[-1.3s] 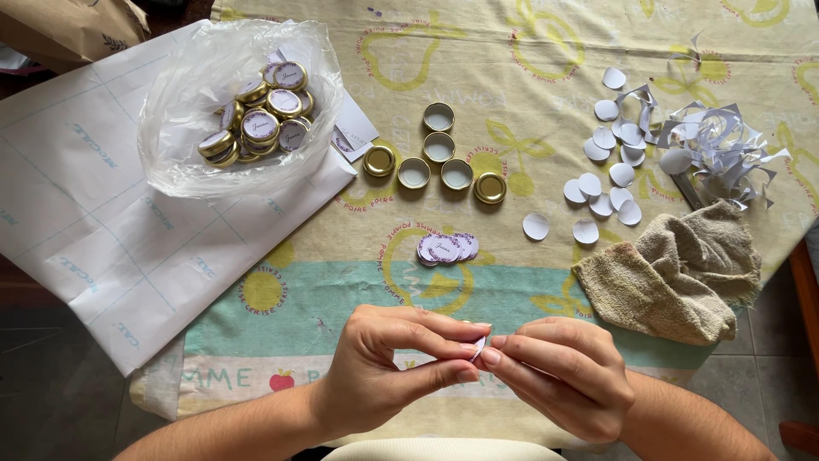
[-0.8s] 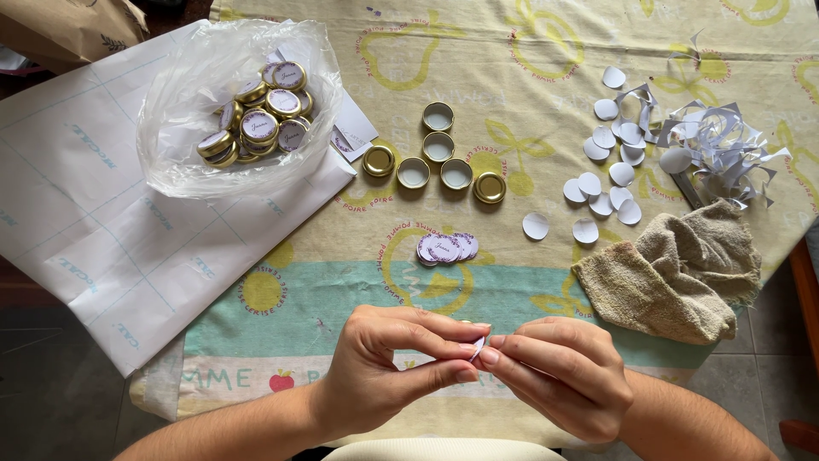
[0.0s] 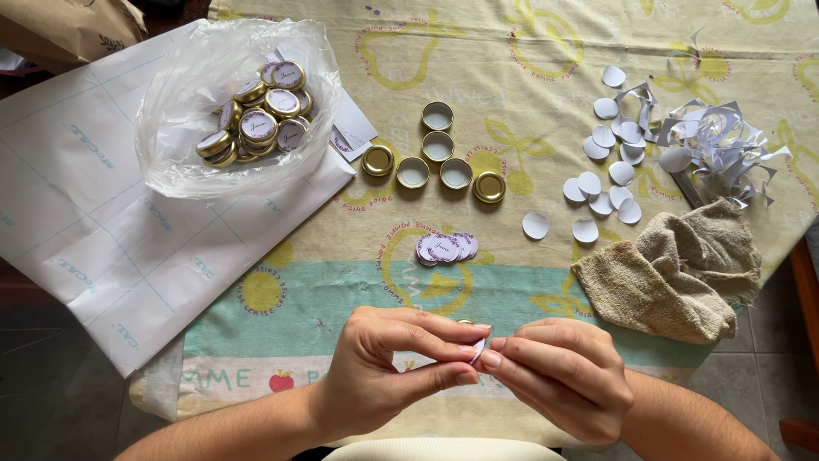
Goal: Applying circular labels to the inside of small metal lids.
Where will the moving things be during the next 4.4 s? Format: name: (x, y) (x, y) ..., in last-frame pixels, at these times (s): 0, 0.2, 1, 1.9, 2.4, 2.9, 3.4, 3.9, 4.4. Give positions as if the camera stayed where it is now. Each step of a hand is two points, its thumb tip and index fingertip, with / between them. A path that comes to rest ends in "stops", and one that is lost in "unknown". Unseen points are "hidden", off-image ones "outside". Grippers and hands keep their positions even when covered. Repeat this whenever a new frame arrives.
right hand: (500, 375)/(490, 352) (499, 374)/(489, 352) (496, 375)/(490, 353) (505, 381)/(490, 356) (504, 383)/(489, 358) (501, 380)/(485, 361) (513, 386)/(489, 359) stops

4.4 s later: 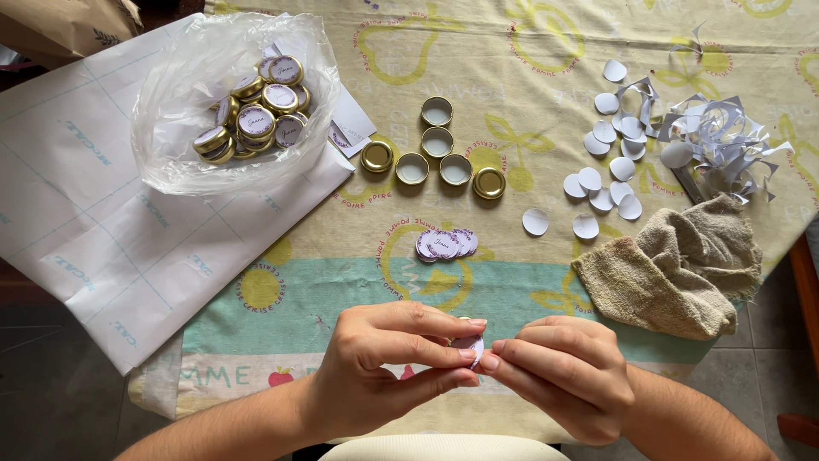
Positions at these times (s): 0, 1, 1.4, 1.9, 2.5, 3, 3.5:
round white and purple paper label: (471, 348) (469, 348) (476, 350) (474, 349) (476, 348) (465, 340) (490, 342)
left hand: (474, 379)/(471, 363) (472, 380)/(471, 363) (473, 381)/(474, 360) (472, 380)/(473, 362) (475, 379)/(472, 357) (451, 325)/(456, 324) (475, 335)/(473, 344)
right hand: (516, 387)/(488, 358) (510, 380)/(485, 355) (513, 385)/(489, 354) (514, 386)/(485, 358) (496, 374)/(486, 356) (509, 371)/(486, 349) (570, 272)/(563, 260)

